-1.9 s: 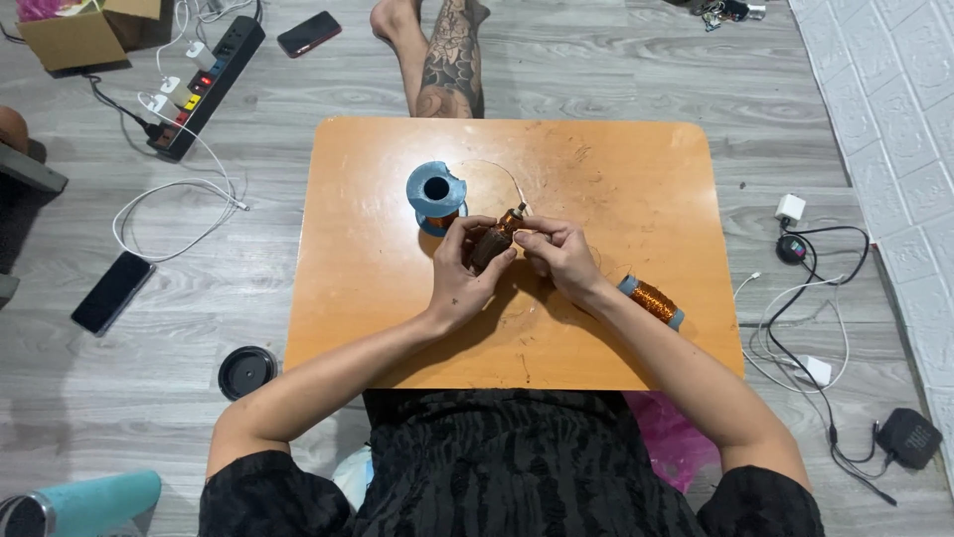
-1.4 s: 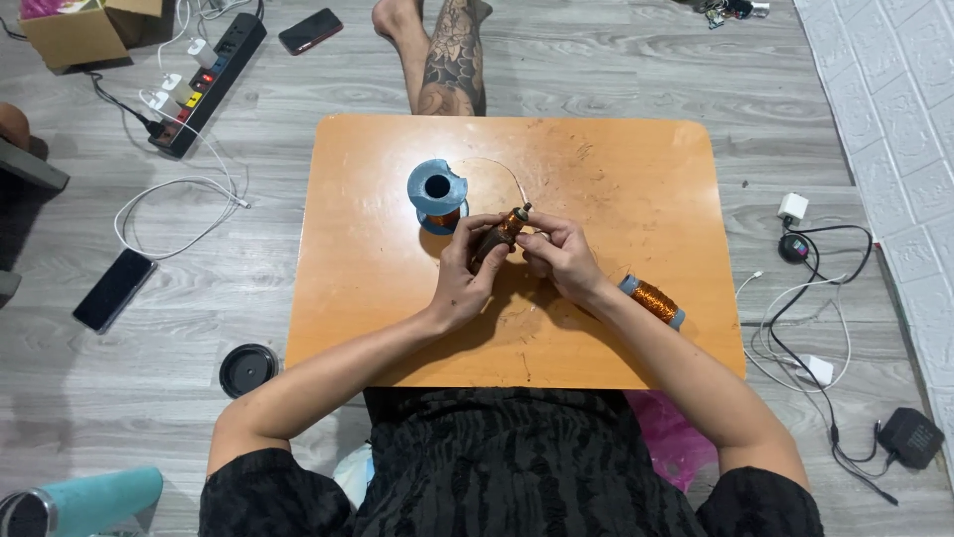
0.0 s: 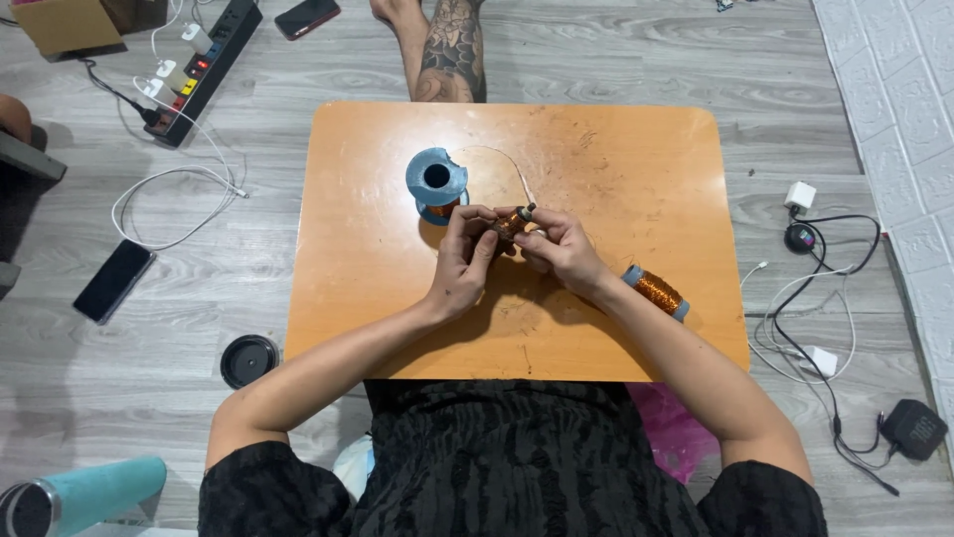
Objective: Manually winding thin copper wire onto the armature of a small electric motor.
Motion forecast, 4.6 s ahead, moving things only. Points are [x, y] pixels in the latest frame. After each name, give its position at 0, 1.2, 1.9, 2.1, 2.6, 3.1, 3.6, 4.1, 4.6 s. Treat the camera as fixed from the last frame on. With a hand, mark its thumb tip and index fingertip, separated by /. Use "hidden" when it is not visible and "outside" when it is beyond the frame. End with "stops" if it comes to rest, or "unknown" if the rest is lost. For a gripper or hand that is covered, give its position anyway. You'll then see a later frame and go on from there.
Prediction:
left hand: [508, 238]/[497, 216] [506, 236]/[499, 210] [518, 240]/[495, 213] [513, 235]/[502, 212] [492, 225]/[502, 198] [521, 242]/[505, 211] [498, 228]/[502, 208] [487, 223]/[494, 214] [514, 242]/[499, 216]

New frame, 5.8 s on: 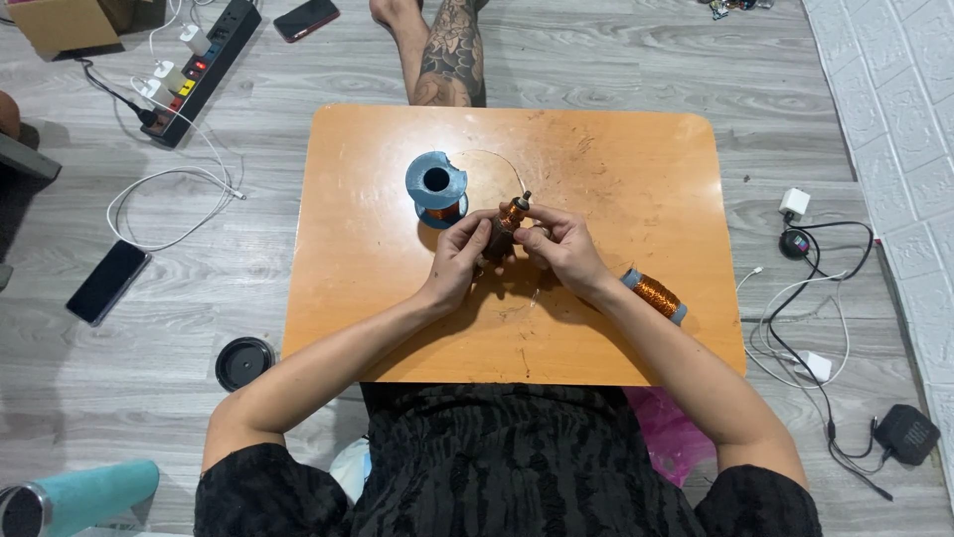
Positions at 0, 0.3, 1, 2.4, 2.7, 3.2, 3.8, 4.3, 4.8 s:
left hand: [487, 218]/[507, 210] [483, 219]/[504, 211] [509, 240]/[504, 219] [504, 233]/[513, 215] [495, 222]/[504, 207] [486, 216]/[489, 220] [519, 246]/[500, 226] [510, 236]/[510, 222] [491, 218]/[509, 240]

